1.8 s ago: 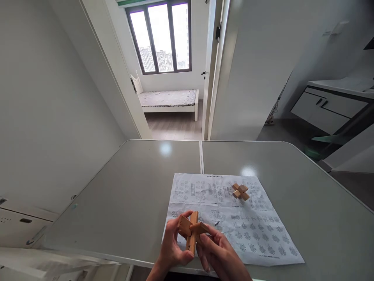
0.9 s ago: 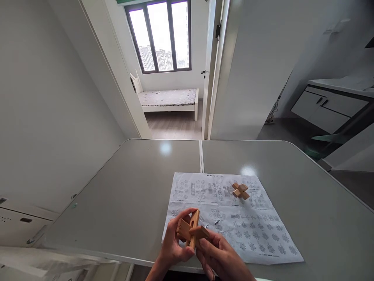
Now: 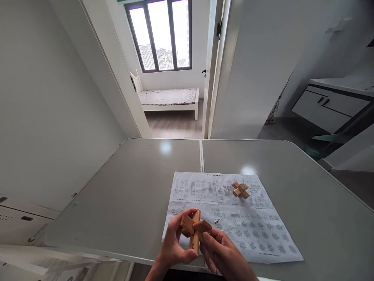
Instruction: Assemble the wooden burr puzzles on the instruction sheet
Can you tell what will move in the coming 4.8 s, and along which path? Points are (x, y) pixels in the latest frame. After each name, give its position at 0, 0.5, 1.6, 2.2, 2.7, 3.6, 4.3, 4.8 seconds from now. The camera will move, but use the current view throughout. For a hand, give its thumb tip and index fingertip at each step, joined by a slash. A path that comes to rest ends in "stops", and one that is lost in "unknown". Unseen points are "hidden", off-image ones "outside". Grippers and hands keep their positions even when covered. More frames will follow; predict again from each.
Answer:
reddish-brown notched wooden slat: (202, 226) (192, 218) (200, 210) (201, 208) (200, 210) (178, 192) (175, 197) (175, 197)
reddish-brown slotted wooden slat: (195, 233) (188, 227) (194, 221) (194, 218) (195, 220) (201, 213) (190, 230) (172, 207)
reddish-brown notched wooden slat: (187, 224) (181, 218) (191, 211) (193, 209) (191, 210) (206, 214) (201, 230) (214, 222)
left hand: (194, 257)/(191, 212) (177, 239)/(187, 212) (190, 234)/(197, 211) (192, 217)/(196, 216) (188, 222)/(186, 225) (183, 213)/(183, 196) (193, 255)/(189, 204) (176, 220)/(169, 191)
right hand: (204, 232)/(194, 237) (200, 226)/(197, 237) (206, 222)/(206, 242) (209, 221)/(209, 241) (210, 216)/(212, 237) (212, 216)/(212, 230) (210, 227)/(222, 250) (221, 223)/(229, 239)

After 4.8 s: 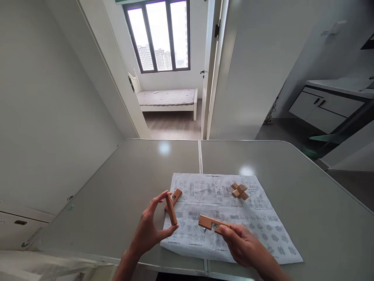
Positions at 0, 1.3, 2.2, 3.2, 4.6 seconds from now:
reddish-brown slotted wooden slat: (171, 209) hidden hidden (171, 191) (171, 191)
reddish-brown notched wooden slat: (213, 225) (190, 192) (181, 189) stops
light tan notched wooden block: (240, 191) (240, 191) (239, 189) (204, 181) (206, 186)
left hand: (174, 223)/(168, 193) (185, 201)/(189, 188) (180, 191)/(185, 179) (207, 185)/(209, 174) (203, 186)/(211, 181)
right hand: (220, 225)/(229, 242) (211, 213)/(212, 220) (237, 188)/(241, 179) (209, 183)/(203, 177) (207, 190)/(203, 201)

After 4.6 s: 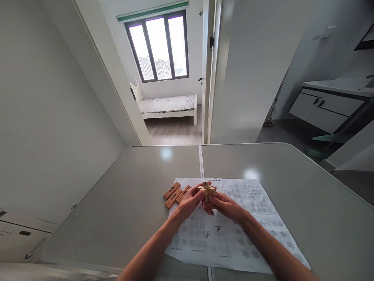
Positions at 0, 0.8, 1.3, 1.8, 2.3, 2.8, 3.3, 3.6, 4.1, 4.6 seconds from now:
left hand: (204, 191)/(213, 186) (211, 194)/(211, 182) (211, 195)/(212, 187) (211, 195)/(211, 185) (211, 194)/(211, 185) (209, 191)/(210, 183) (211, 193)/(211, 185) (204, 184)/(209, 181) (208, 189)/(209, 188) (203, 186)/(205, 187)
right hand: (209, 195)/(205, 207) (208, 194)/(204, 191) (208, 194)/(207, 197) (207, 195)/(204, 192) (207, 193)/(203, 191) (207, 193)/(203, 190) (208, 192)/(204, 191) (209, 193)/(208, 184) stops

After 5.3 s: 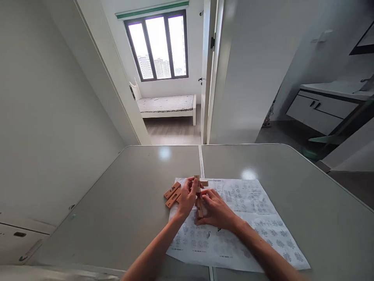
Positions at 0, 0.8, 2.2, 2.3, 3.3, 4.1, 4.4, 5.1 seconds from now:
light tan notched wooden block: (200, 208) (197, 217) stops
light tan notched wooden block: (198, 184) (209, 182) (210, 188) (210, 188) (206, 196) (207, 204) (210, 208) (209, 208)
light tan grooved wooden block: (204, 183) (210, 178) (215, 186) (216, 186) (207, 190) (205, 185) (210, 195) (216, 202)
left hand: (197, 180)/(199, 182) (210, 189)/(211, 188) (208, 194)/(209, 193) (208, 194)/(210, 195) (201, 196)/(204, 191) (202, 185)/(204, 186) (211, 198)/(211, 191) (218, 223)/(217, 192)
right hand: (197, 225)/(198, 203) (216, 183)/(215, 195) (208, 193)/(215, 205) (209, 192)/(214, 205) (207, 202)/(216, 210) (205, 199)/(209, 205) (215, 184)/(211, 192) (214, 186)/(216, 197)

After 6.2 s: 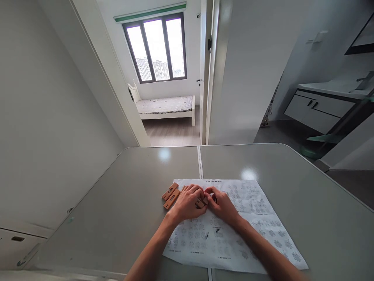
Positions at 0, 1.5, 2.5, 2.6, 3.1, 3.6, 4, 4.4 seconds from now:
light tan notched wooden block: (200, 203) (195, 197) stops
left hand: (204, 206)/(206, 201) (174, 176)/(174, 179) (167, 173)/(165, 175) (167, 174)/(166, 175) (169, 176)/(171, 176) stops

